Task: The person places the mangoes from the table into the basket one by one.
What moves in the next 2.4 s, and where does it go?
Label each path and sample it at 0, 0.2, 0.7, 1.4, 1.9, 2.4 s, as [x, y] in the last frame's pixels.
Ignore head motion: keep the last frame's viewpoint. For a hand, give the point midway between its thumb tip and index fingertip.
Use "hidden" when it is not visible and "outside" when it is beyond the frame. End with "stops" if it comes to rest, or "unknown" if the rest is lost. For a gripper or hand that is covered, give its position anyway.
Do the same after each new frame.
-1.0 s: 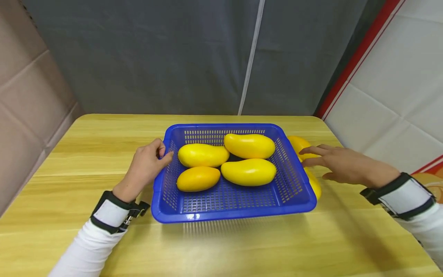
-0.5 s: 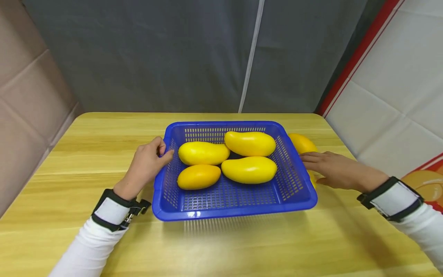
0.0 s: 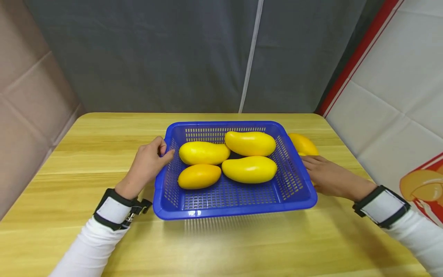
large yellow mango: [313, 182] [313, 182] [320, 181] [322, 152] [274, 149] [236, 167]
right hand: [296, 178] [300, 184] [314, 186] [320, 158] [268, 153] [230, 167]

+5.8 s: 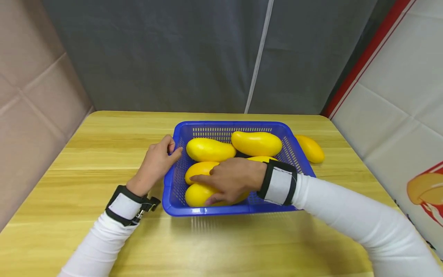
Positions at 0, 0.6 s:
right hand: [197, 194] [227, 170]

